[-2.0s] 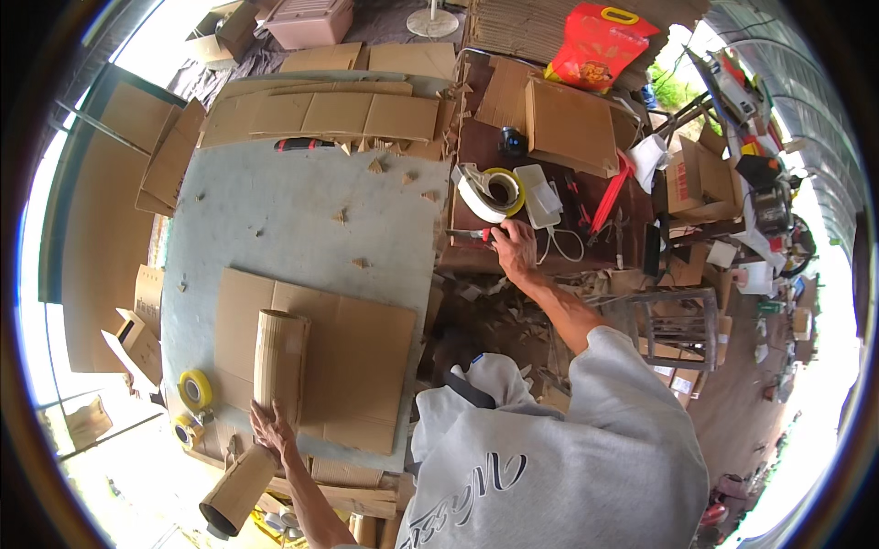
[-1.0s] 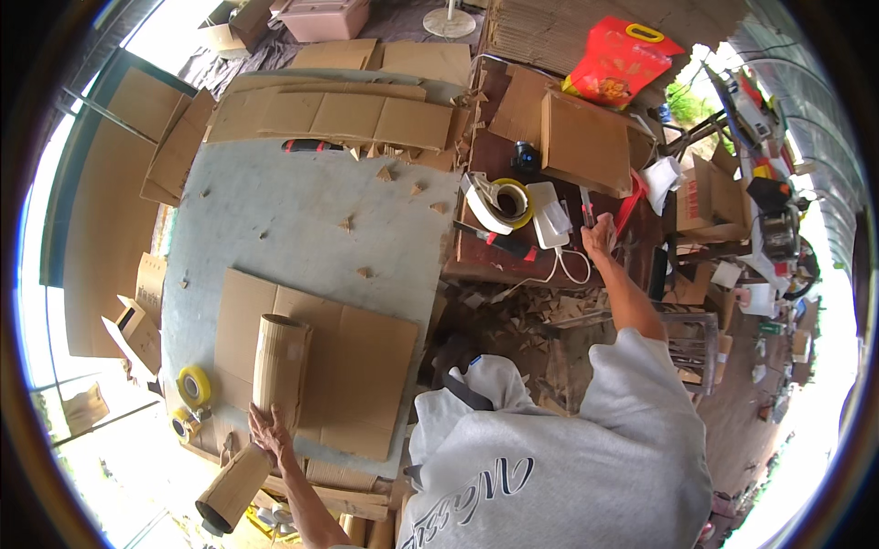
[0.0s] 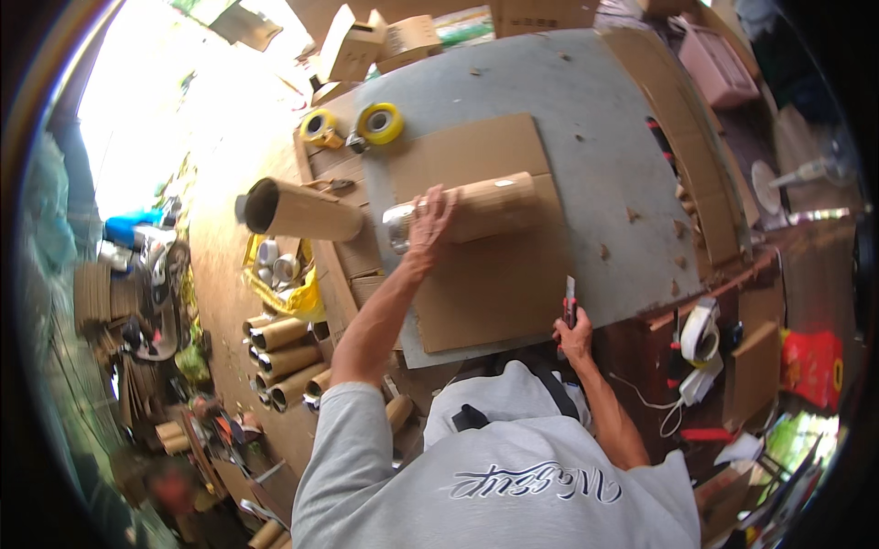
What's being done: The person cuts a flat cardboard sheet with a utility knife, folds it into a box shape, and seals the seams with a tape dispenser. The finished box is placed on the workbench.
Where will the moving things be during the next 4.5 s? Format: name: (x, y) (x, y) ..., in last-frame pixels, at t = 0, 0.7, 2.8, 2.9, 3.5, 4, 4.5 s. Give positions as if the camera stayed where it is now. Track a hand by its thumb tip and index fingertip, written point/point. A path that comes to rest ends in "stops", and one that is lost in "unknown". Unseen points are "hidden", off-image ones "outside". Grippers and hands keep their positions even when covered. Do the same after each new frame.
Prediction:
taped cardboard tube: (464, 211) (340, 262) (326, 295) stops
slim red and black utility knife: (570, 306) (559, 283) (560, 201) (559, 197) (544, 158) stops
left hand: (445, 231)/(456, 190) (382, 275)/(343, 271) (497, 196)/(491, 167) (497, 196)/(490, 167) unknown
right hand: (556, 319)/(562, 315) (550, 299)/(553, 292) (561, 213)/(562, 205) (560, 211)/(563, 198) (549, 173)/(549, 153) stops

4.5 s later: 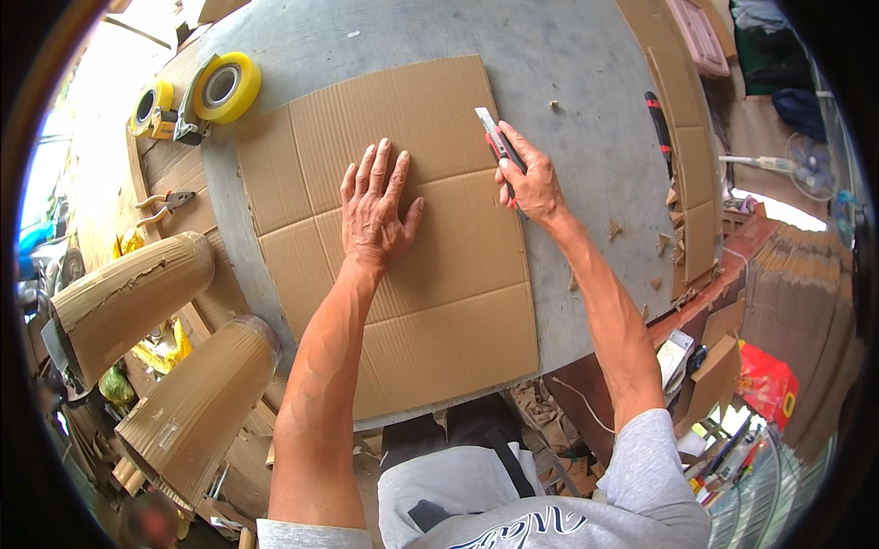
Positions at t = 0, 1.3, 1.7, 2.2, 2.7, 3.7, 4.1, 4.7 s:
slim red and black utility knife: (499, 141) (486, 106) (472, 85) (469, 83) (470, 81) (477, 85) (484, 102) (490, 135)
right hand: (504, 163)/(500, 126) (489, 126)/(499, 88) (479, 104)/(479, 72) (476, 100)/(476, 69) (472, 106)/(476, 69) (482, 99)/(481, 92) (495, 116)/(487, 104) (503, 151)/(499, 138)

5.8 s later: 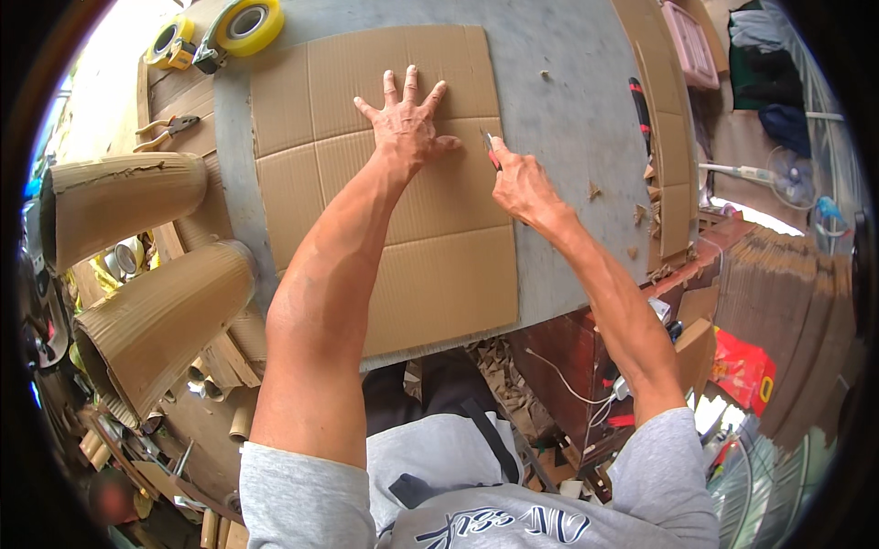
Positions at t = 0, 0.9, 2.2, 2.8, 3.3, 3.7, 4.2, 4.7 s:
slim red and black utility knife: (494, 156) (500, 208) (499, 238) (503, 214) (499, 215) (501, 228) (500, 234) (502, 238)
right hand: (507, 171)/(498, 148) (513, 231)/(508, 199) (512, 269)/(509, 232) (513, 234)/(512, 200) (508, 231)/(505, 201) (511, 242)/(505, 215) (507, 257)/(506, 228) (507, 262)/(508, 244)

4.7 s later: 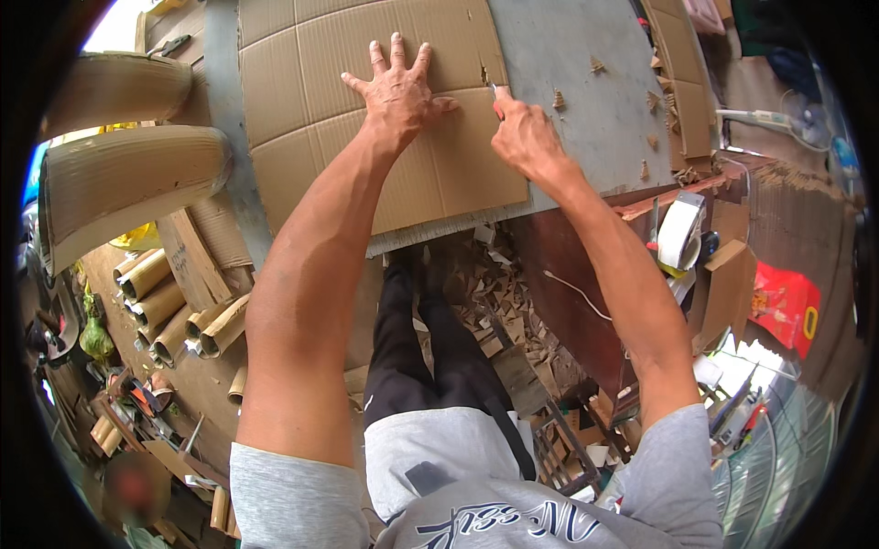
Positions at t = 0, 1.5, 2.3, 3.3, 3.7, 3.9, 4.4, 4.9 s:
creased flat cardboard sheet: (375, 65) (375, 65) (374, 70) outside outside outside outside outside
slim red and black utility knife: (497, 102) (508, 171) (526, 137) (635, 59) (700, 31) (705, 42) (689, 57) (722, 30)
left hand: (447, 104)/(424, 46) (444, 106)/(422, 50) (338, 156)/(297, 121) (307, 79)/(302, 121) (378, 54)/(388, 96) (353, 60)/(354, 104) (347, 43)/(354, 82) (326, 31)/(329, 70)
right hand: (505, 127)/(506, 111) (516, 215)/(514, 170) (506, 151)/(521, 159) (626, 90)/(637, 99) (708, 70)/(683, 61) (697, 67)/(691, 75) (690, 96)/(662, 79) (723, 54)/(706, 42)

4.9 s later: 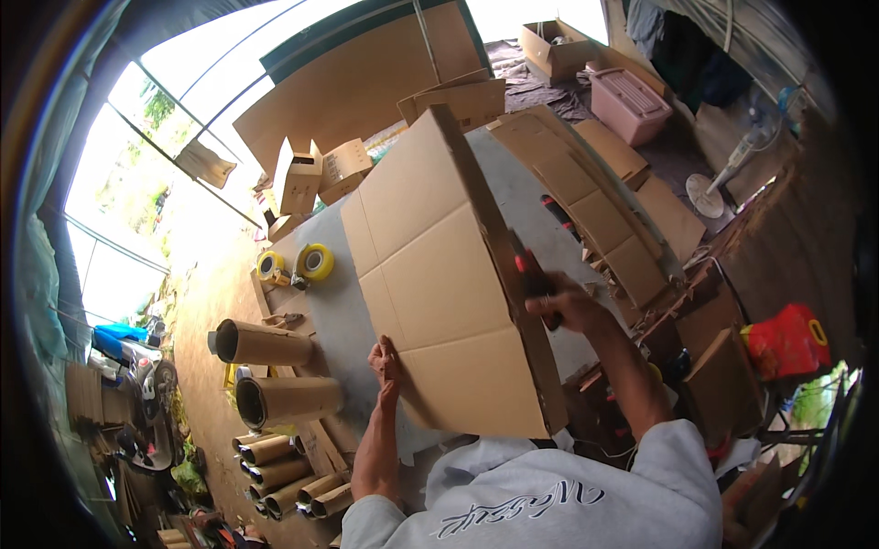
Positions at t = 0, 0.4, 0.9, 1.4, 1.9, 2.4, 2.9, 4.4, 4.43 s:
creased flat cardboard sheet: (442, 281) (431, 259) (435, 251) (430, 271) (428, 276) (396, 262) (422, 253) (456, 270) (457, 271)
slim red and black utility knife: (533, 276) (539, 219) (500, 235) (529, 245) (543, 247) (536, 258) (540, 287) (549, 307) (550, 314)
left hand: (381, 334)/(389, 353) (363, 317)/(369, 337) (361, 158)/(321, 110) (363, 101)/(359, 123) (354, 113)/(355, 122) (354, 102)/(340, 123) (473, 121)/(430, 136) (539, 159)/(498, 163) (539, 158)/(498, 162)
right hand: (528, 302)/(529, 291) (524, 248)/(527, 237) (502, 279)/(486, 254) (511, 283)/(512, 265) (514, 283)/(519, 258) (529, 269)/(534, 259) (532, 297)/(536, 294) (538, 317)/(547, 314) (539, 322)/(548, 319)

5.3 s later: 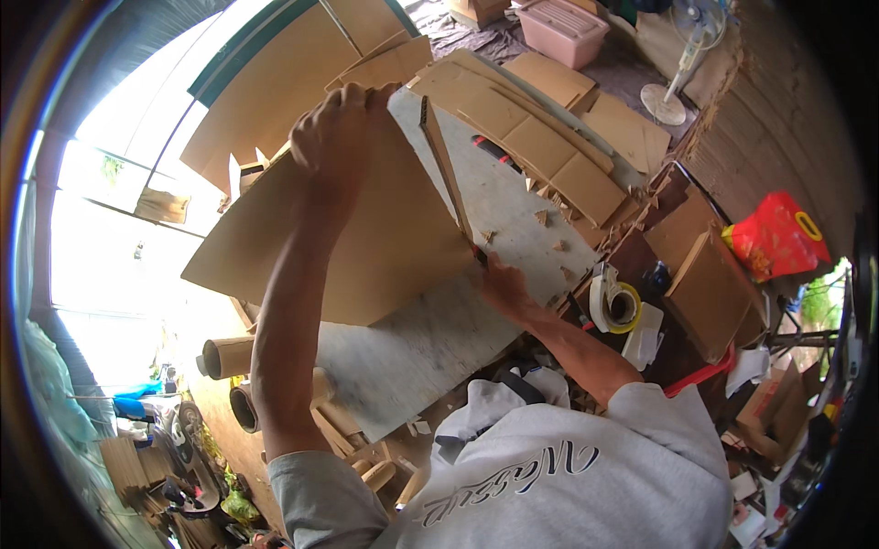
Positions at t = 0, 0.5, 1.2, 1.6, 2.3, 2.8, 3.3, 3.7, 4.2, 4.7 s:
creased flat cardboard sheet: (360, 226) (364, 218) (385, 236) (385, 234) (380, 231) (384, 221) (366, 218) stops
slim red and black utility knife: (481, 257) (484, 251) (653, 283) (661, 306) (681, 345) (681, 345) hidden hidden hidden hidden
large red and black utility knife: hidden hidden (592, 339) (592, 339) (592, 339) (577, 339) (497, 277) (492, 263) (484, 256) (481, 251)
left hand: (387, 89)/(357, 106) (387, 82)/(363, 94) (356, 99)/(352, 75) (362, 99)/(351, 70) (388, 96)/(356, 103) (394, 102)/(369, 84) (360, 120)/(329, 117) (367, 121)/(332, 119) (373, 124)/(335, 120) (374, 128)/(339, 122)
right hand: (480, 267)/(488, 260) (482, 265)/(490, 259) (643, 285)/(641, 300) (650, 314)/(645, 318) (675, 349)/(681, 351) (582, 353)/(588, 346) (497, 283)/(498, 277) (495, 271)/(494, 265) (486, 261)/(491, 262) (487, 262)/(489, 258)

